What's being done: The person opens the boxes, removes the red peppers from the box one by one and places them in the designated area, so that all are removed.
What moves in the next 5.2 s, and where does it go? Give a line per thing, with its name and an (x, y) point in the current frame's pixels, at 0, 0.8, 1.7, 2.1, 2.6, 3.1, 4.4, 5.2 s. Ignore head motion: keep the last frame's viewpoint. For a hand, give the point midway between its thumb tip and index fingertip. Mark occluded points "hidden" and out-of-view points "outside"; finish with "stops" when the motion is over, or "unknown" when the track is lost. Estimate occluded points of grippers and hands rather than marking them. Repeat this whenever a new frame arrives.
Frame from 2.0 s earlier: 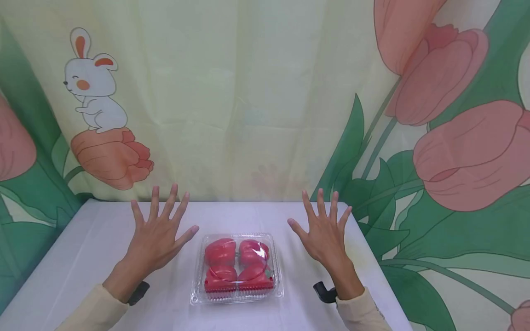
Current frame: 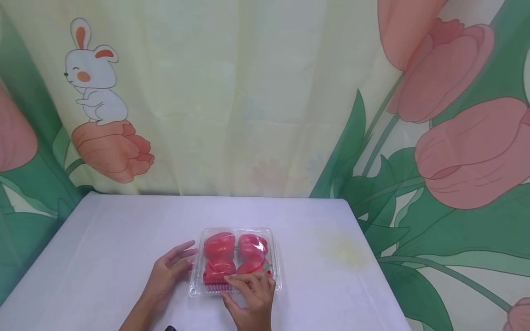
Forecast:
clear plastic clamshell box: (236, 262) (235, 261) (235, 261) (235, 261) (233, 258) (234, 258) (238, 256) (237, 251)
left hand: (195, 249) (196, 252) (196, 254) (196, 255) (196, 255) (199, 254) (201, 255) (203, 257)
right hand: (224, 286) (213, 296) (215, 294) (215, 293) (220, 285) (221, 277) (225, 243) (252, 206)

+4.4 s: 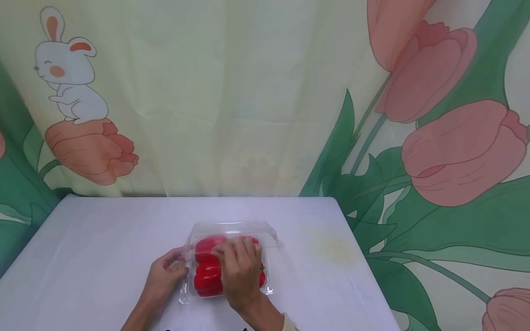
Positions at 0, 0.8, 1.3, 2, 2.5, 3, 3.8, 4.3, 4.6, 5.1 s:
right hand: (215, 247) (243, 208) (260, 195) (272, 187) (274, 188) (269, 194) (263, 211) (263, 214) (265, 211) (259, 226)

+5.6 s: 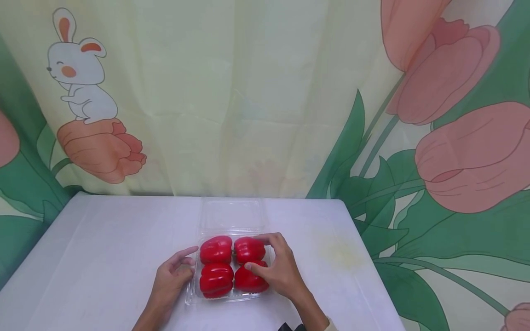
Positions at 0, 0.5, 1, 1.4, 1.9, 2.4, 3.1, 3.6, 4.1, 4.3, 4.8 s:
red bell pepper: (251, 278) (252, 275) (252, 275) (252, 275) (252, 274) (256, 271) (274, 251) (285, 242) (293, 237) stops
right hand: (252, 253) (251, 271) (251, 276) (252, 274) (253, 271) (258, 268) (276, 249) (289, 240) (296, 234) stops

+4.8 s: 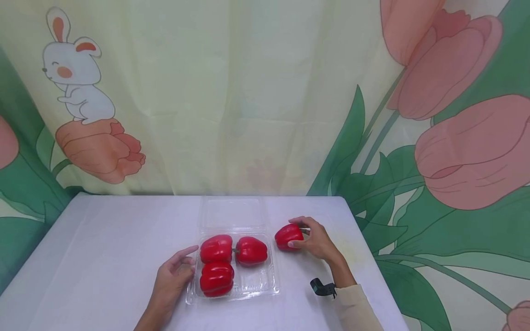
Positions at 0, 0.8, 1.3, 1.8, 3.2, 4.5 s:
right hand: (292, 233) (290, 230) (275, 231) (258, 241) (247, 253) (249, 246)

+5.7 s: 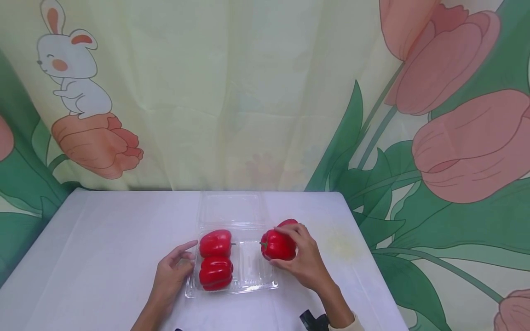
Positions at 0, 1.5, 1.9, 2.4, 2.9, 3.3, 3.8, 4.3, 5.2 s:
red bell pepper: (278, 246) (299, 263) (298, 264) (298, 266) stops
right hand: (275, 248) (297, 261) (295, 263) (295, 266) (293, 265) (280, 258) (253, 259) (233, 262) (216, 272)

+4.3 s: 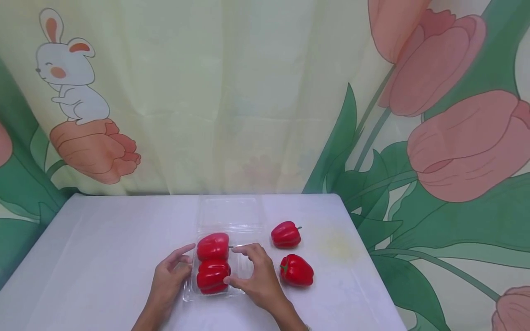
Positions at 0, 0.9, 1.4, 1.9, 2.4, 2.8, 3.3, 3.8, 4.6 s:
red bell pepper: (214, 277) (213, 277) (213, 277) (214, 277) (215, 276) (216, 275) (221, 275) (226, 268) (248, 248)
red bell pepper: (213, 247) (213, 247) (213, 247) (214, 245) (216, 246) (225, 251) stops
right hand: (230, 264) (213, 274) (214, 273) (215, 272) (217, 270) (220, 267) (225, 266) (231, 262) (253, 245)

